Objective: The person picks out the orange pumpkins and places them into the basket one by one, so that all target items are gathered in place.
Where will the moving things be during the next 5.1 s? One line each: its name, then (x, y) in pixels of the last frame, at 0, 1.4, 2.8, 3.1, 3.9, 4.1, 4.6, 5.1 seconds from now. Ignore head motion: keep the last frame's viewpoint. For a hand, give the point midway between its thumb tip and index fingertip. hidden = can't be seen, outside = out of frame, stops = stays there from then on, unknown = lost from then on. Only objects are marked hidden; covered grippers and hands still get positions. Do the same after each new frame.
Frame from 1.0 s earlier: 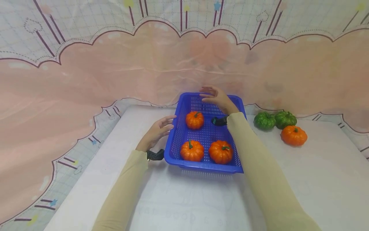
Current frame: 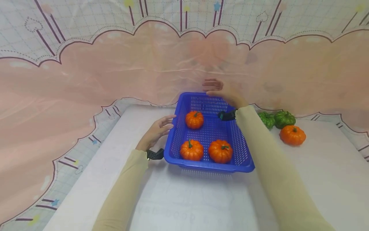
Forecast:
right hand: (202, 87) (218, 89) (266, 99) (278, 103) (299, 113) (303, 116) (304, 124) (305, 127)

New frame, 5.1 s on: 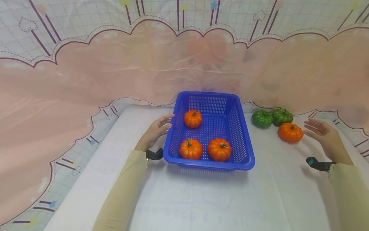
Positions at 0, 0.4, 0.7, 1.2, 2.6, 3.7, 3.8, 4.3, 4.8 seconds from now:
orange pumpkin: (291, 133) (291, 133) (291, 133) (291, 133) (290, 132) hidden hidden (293, 133) (297, 127)
right hand: (302, 124) (298, 125) (297, 127) (294, 128) (290, 130) unknown

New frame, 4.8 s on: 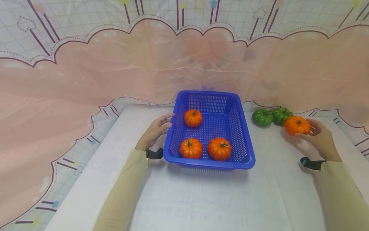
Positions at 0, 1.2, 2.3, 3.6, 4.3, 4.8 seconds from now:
orange pumpkin: (298, 126) (292, 112) (267, 100) (245, 95) (234, 99) (227, 102)
right hand: (297, 123) (291, 110) (266, 97) (242, 94) (230, 97) (224, 100)

